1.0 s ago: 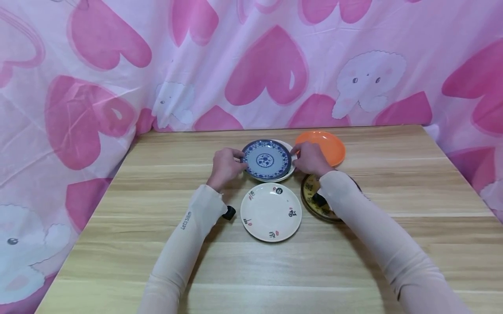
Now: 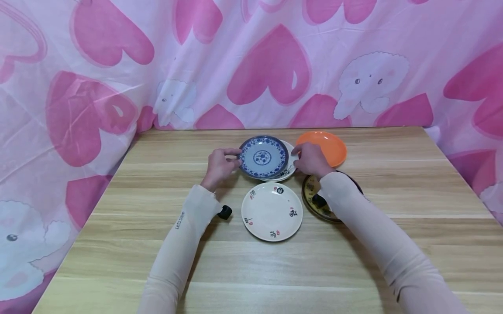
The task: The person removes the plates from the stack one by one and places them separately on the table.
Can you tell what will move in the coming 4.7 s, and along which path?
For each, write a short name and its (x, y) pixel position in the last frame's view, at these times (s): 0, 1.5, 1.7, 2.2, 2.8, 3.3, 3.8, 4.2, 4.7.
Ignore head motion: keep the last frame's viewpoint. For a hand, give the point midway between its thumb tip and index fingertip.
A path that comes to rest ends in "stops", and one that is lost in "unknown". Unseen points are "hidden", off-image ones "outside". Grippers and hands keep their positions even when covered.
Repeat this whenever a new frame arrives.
blue floral patterned plate: (263, 157) (237, 151) (234, 151) (226, 151) (222, 156) stops
left hand: (242, 158) (214, 153) (212, 154) (203, 155) stops

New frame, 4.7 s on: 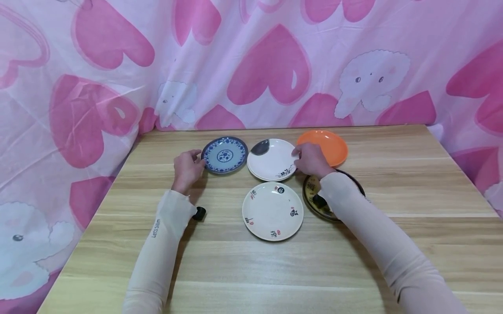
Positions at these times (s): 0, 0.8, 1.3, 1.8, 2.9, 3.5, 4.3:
white plate with dark patch: (273, 159) (273, 159) (273, 159) (272, 160) (271, 161) (270, 161) (256, 161)
left hand: (201, 155) (222, 154) (247, 164) (250, 164) (251, 164) (249, 163) (234, 165)

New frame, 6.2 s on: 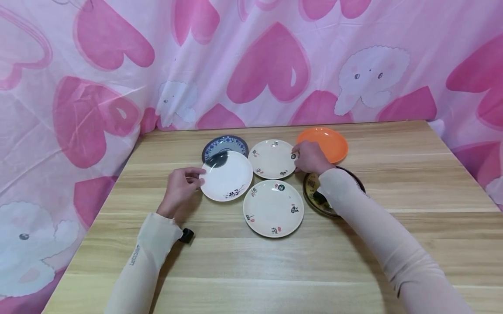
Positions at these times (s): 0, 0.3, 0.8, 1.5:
white plate with dark patch: (226, 175) (221, 181) (218, 188) (214, 199)
left hand: (203, 178) (198, 181) (195, 187) (193, 193)

